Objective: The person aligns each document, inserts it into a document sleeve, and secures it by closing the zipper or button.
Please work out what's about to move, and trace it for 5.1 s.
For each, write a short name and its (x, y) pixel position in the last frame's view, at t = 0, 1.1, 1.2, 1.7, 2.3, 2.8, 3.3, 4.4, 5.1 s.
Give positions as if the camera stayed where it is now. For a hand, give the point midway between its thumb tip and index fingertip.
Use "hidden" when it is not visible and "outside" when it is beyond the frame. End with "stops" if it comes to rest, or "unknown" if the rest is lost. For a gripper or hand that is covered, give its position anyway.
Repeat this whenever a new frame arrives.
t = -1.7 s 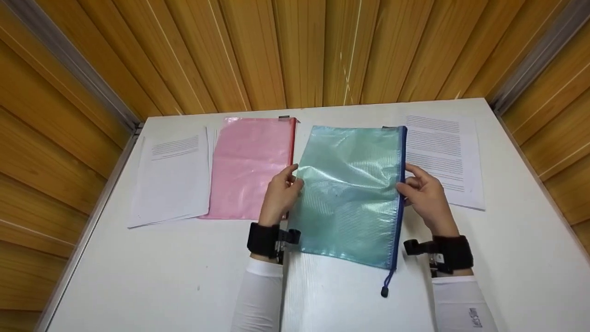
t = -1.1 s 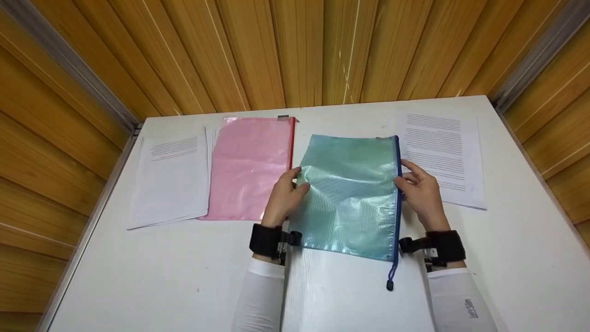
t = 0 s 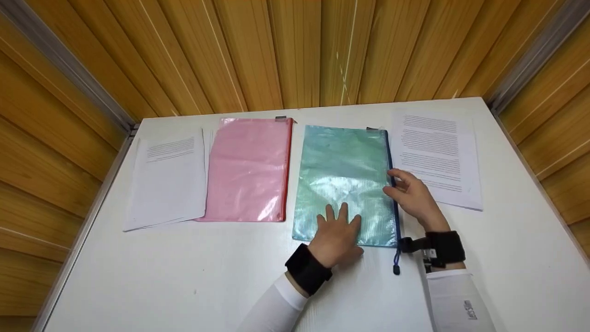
green zipper document sleeve: (345, 183) (341, 171) stops
left hand: (363, 236) (358, 222) (358, 219) (359, 215) (364, 214) (369, 213) (400, 198) (399, 197) (399, 184)
right hand: (391, 183) (417, 184) (422, 184) (436, 183) (470, 192) (477, 197) (483, 197) stops

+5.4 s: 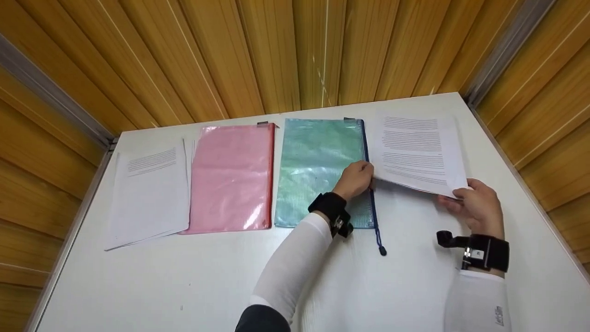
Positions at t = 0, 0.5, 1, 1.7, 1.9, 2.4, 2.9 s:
right hand: (458, 189) (453, 193) (449, 196) (445, 199) (445, 199) (447, 199) (441, 197)

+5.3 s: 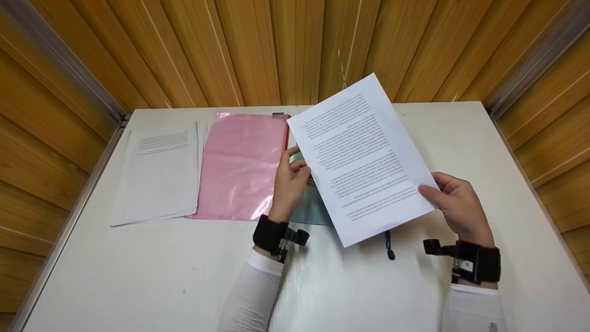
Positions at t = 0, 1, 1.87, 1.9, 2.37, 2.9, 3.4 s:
white document with full-page text: hidden (366, 165) (363, 168) (363, 167) (371, 172) (374, 173) (363, 149)

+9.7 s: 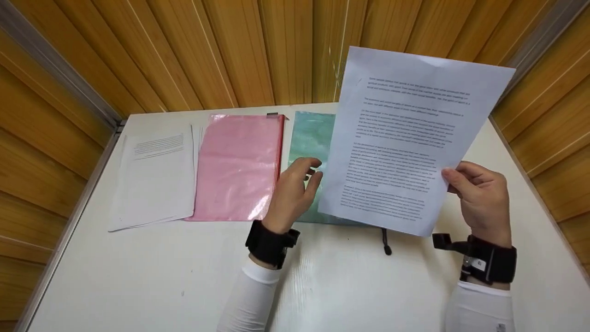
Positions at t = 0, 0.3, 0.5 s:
left hand: (326, 172) (326, 189) (332, 208)

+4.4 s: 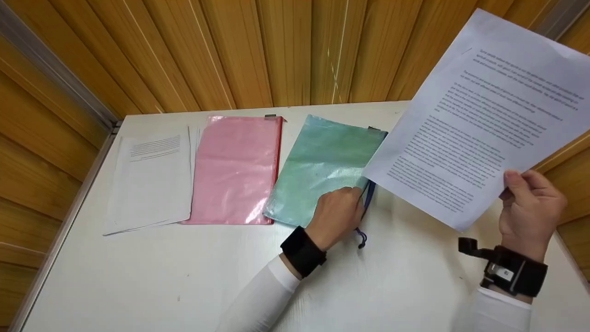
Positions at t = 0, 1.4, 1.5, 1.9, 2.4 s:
green zipper document sleeve: (324, 172) (318, 177) (316, 174) (324, 198) (329, 188)
left hand: (360, 207) (322, 198) (324, 199) (349, 232) (355, 225)

